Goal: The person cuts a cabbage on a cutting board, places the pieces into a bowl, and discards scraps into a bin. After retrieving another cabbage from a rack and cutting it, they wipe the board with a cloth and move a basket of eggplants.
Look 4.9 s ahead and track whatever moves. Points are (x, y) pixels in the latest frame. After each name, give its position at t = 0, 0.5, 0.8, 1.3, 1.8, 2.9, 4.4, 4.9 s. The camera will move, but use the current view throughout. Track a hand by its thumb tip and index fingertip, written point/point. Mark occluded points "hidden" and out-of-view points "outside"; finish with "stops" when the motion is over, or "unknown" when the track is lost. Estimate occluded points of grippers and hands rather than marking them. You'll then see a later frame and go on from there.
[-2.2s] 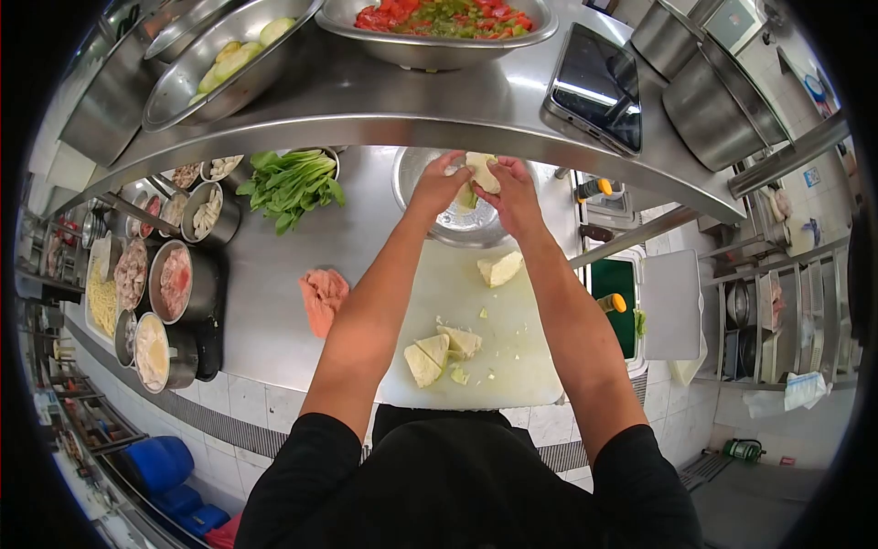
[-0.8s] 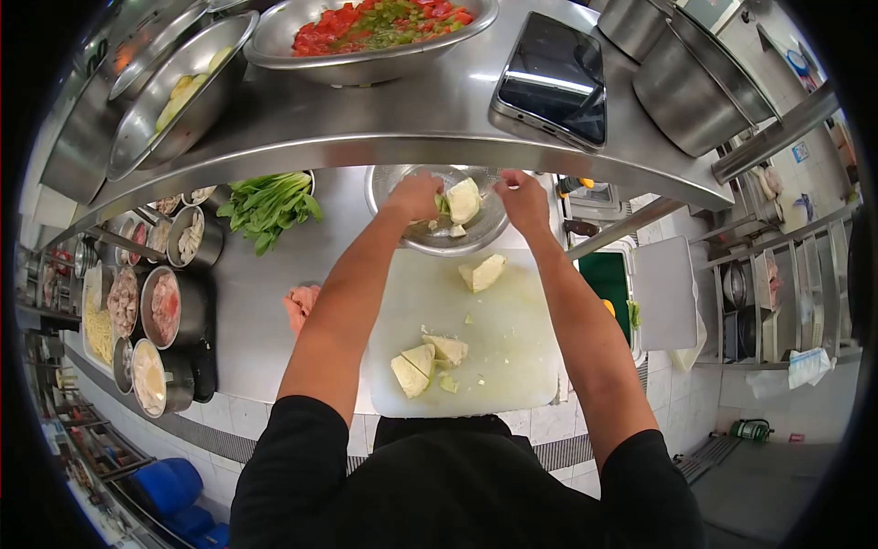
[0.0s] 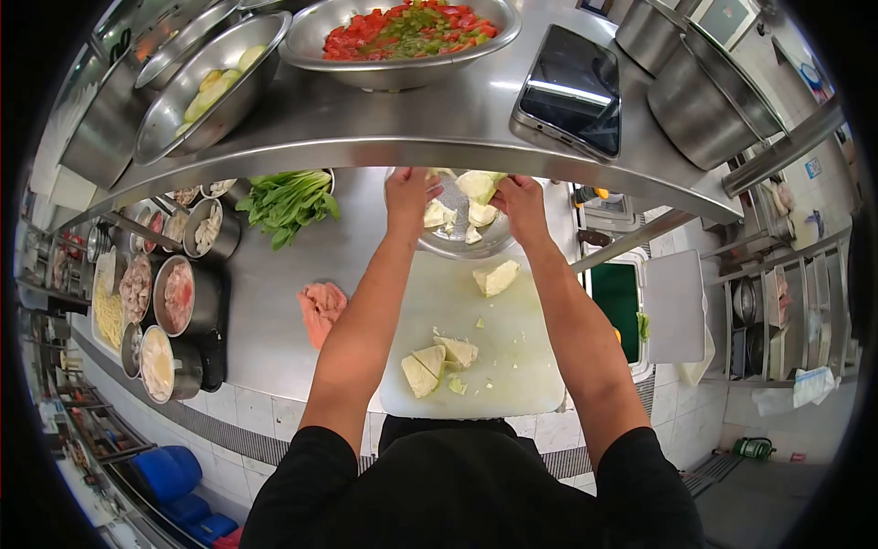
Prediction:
pale cabbage wedge: (476, 187) (490, 207) (489, 193) (471, 226) stops
green cabbage leaf scrap: (495, 185) (562, 248) (632, 305) hidden hidden hidden hidden hidden
pale cabbage wedge: (497, 277) (497, 277) (497, 277) (492, 274) (503, 276) (547, 269) (476, 188) (474, 186)
left hand: (424, 159)/(430, 158) (482, 220)/(494, 197) (491, 180)/(492, 179) (472, 273)/(464, 269) (498, 292)/(498, 275) (480, 283)/(484, 279) (475, 194)/(475, 164) (477, 203)/(474, 170)
right hand: (497, 170)/(488, 164) (564, 249)/(557, 242) (651, 287)/(662, 273) (493, 275)/(512, 263) (498, 274)/(517, 252) (566, 252)/(557, 241) (487, 186)/(482, 168) (489, 186)/(484, 169)

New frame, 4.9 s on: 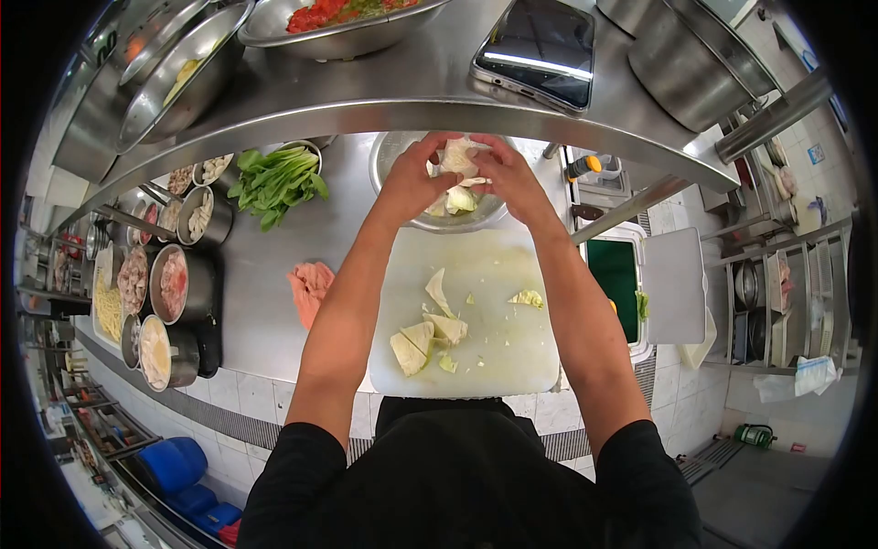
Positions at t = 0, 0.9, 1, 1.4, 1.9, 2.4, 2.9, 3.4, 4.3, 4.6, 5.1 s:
pale cabbage wedge: (457, 158) (415, 168) (412, 170) (412, 170) hidden hidden hidden hidden hidden hidden hidden
pair of cabbage wedges: (412, 346) (412, 346) (412, 346) (418, 311) (438, 166) (444, 142) (442, 153) (466, 166) hidden hidden hidden
pale cabbage wedge: (447, 328) (447, 328) (447, 328) (459, 288) (479, 150) (468, 201) stops
left hand: (459, 174)/(456, 142) (423, 171)/(409, 143) (411, 270)/(401, 228) (426, 330)/(408, 288) (434, 176)/(423, 124) (448, 161)/(442, 119) (419, 146)/(429, 129) (444, 172)/(443, 158) (443, 161)/(450, 155) (460, 169)/(449, 138) (446, 158)/(447, 156)
right hand: (470, 156)/(466, 140) (462, 168)/(479, 148) (459, 239)/(469, 218) (463, 301)/(461, 280) (485, 151)/(491, 159) (446, 153)/(441, 131) (451, 168)/(459, 132) (485, 171)/(484, 152) (466, 172)/(463, 150) (472, 152)/(464, 141) (464, 157)/(461, 143)

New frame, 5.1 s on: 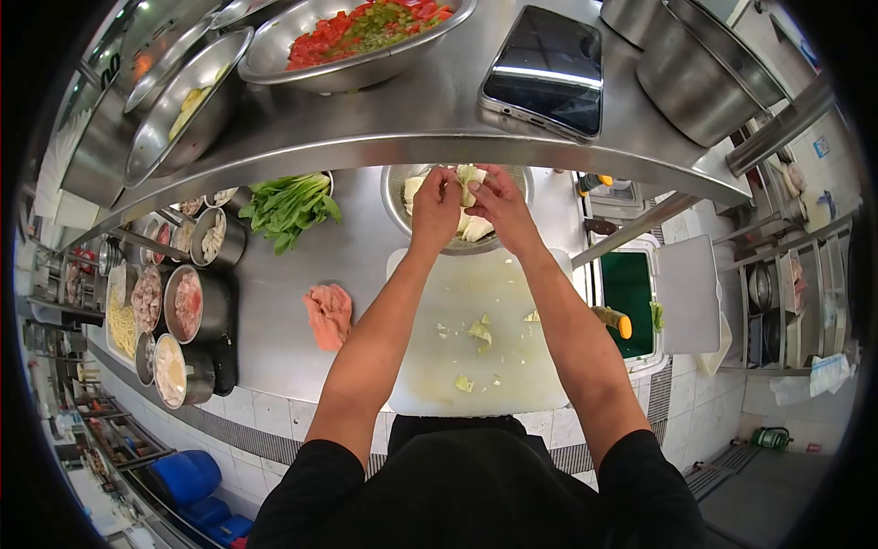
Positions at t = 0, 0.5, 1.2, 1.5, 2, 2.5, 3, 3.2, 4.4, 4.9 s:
pale cabbage wedge: (476, 228) (476, 228) (476, 228) (476, 228) (476, 228) (469, 209) (468, 207) (472, 208) (490, 187) (472, 186)
pale cabbage leaf: hidden hidden hidden (474, 185) (411, 210) (510, 336) stops
left hand: (457, 179)/(458, 177) (470, 182)/(469, 177) (461, 238)/(465, 231) (483, 187)/(476, 162) (387, 193)/(395, 191) (447, 250)/(445, 241) (454, 197)/(456, 181) (467, 205)/(468, 190) (479, 176)/(481, 173) (457, 150)/(456, 147)
right hand: (475, 178)/(472, 164) (482, 179)/(484, 164) (508, 166)/(503, 154) (486, 181)/(483, 166) (510, 171)/(509, 157) (482, 215)/(479, 194) (492, 211)/(485, 191) (493, 212)/(485, 195) (512, 211)/(522, 197) (513, 157)/(513, 155)

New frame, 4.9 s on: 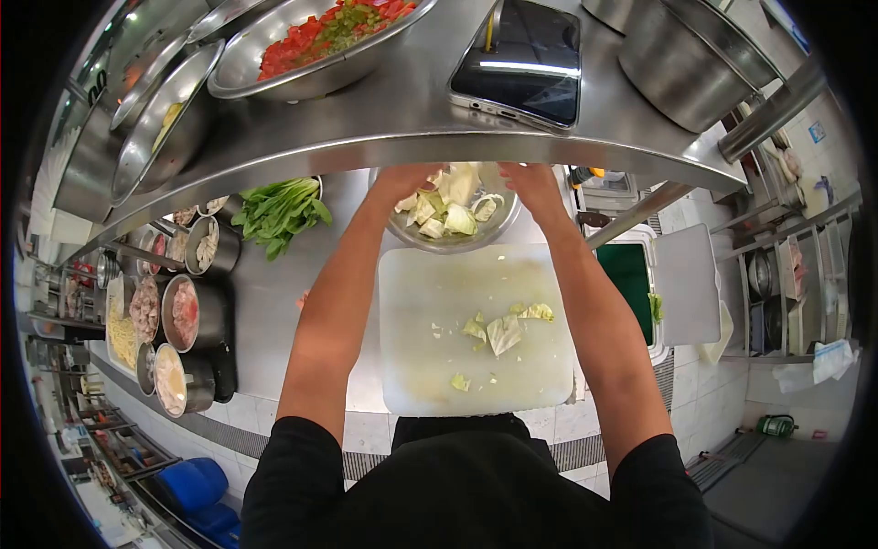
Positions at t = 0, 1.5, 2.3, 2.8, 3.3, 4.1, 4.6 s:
pink cloth: (302, 301) (376, 386) hidden hidden hidden hidden hidden
left hand: (442, 147)/(441, 145) (458, 372)/(433, 362) (799, 307)/(797, 303) (838, 339)/(839, 338) unknown
right hand: (499, 152)/(500, 150) (679, 441)/(679, 441) (765, 405)/(762, 407) (784, 460)/(782, 460) unknown

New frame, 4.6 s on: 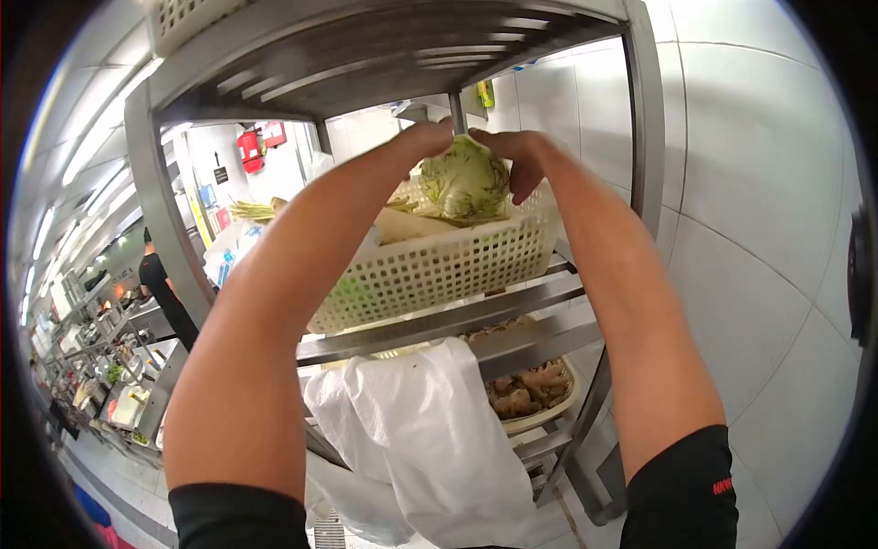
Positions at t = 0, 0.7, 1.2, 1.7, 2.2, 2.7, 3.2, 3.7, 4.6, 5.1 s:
yellow-handled knife: (137, 398) (137, 398) (137, 398) (137, 398) (137, 398) (137, 398) (137, 402) (130, 396) (112, 402) (111, 397)
green cabbage head: (464, 180) (450, 113) (185, 462) (183, 462) (131, 468) (122, 443) (119, 412) (115, 403) stops
left hand: (457, 112)/(434, 128) (430, 179)/(340, 96) (174, 513)/(144, 429) (148, 460)/(173, 465) (116, 465)/(119, 464) (109, 441)/(116, 441) (110, 402)/(111, 405) (111, 398)/(110, 394) stops
right hand: (468, 127)/(495, 162) (550, 148)/(555, 122) (206, 523)/(221, 455) (189, 448)/(190, 452) (128, 450)/(132, 464) (119, 427)/(124, 433) (137, 397)/(140, 401) (128, 411)/(132, 408) (111, 409)/(114, 408) (112, 405)/(114, 404)

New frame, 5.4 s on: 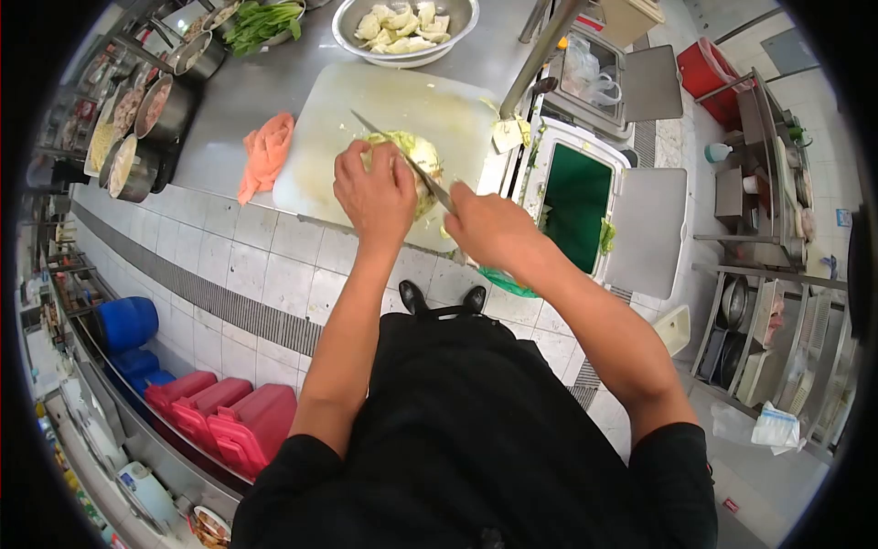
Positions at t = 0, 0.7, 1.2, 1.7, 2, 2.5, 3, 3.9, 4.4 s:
yellow-handled knife: (418, 173) (415, 148) (402, 143) (388, 131) (381, 131) (377, 133) (367, 135) (513, 209) (444, 126)
green cabbage head: (403, 170) (404, 154) (383, 142) (375, 133) (370, 133) (366, 131) (379, 96) (396, 94) (369, 120)
cabbage half: hidden hidden hidden hidden hidden hidden (320, 144) (195, 133) (195, 133)
left hand: (396, 158)/(390, 148) (404, 138)/(393, 129) (412, 120)/(413, 102) (394, 105)/(393, 88) (392, 109)/(389, 89) (380, 99)/(378, 80) (311, 122)/(283, 106) (383, 89)/(372, 80) (366, 134)/(366, 97)
right hand: (454, 215)/(470, 206) (448, 193)/(460, 184) (433, 178)/(444, 172) (427, 164)/(427, 160) (422, 165)/(424, 161) (415, 164)/(417, 158) (412, 169)/(419, 164) (511, 260)/(526, 260) (446, 176)/(466, 155)

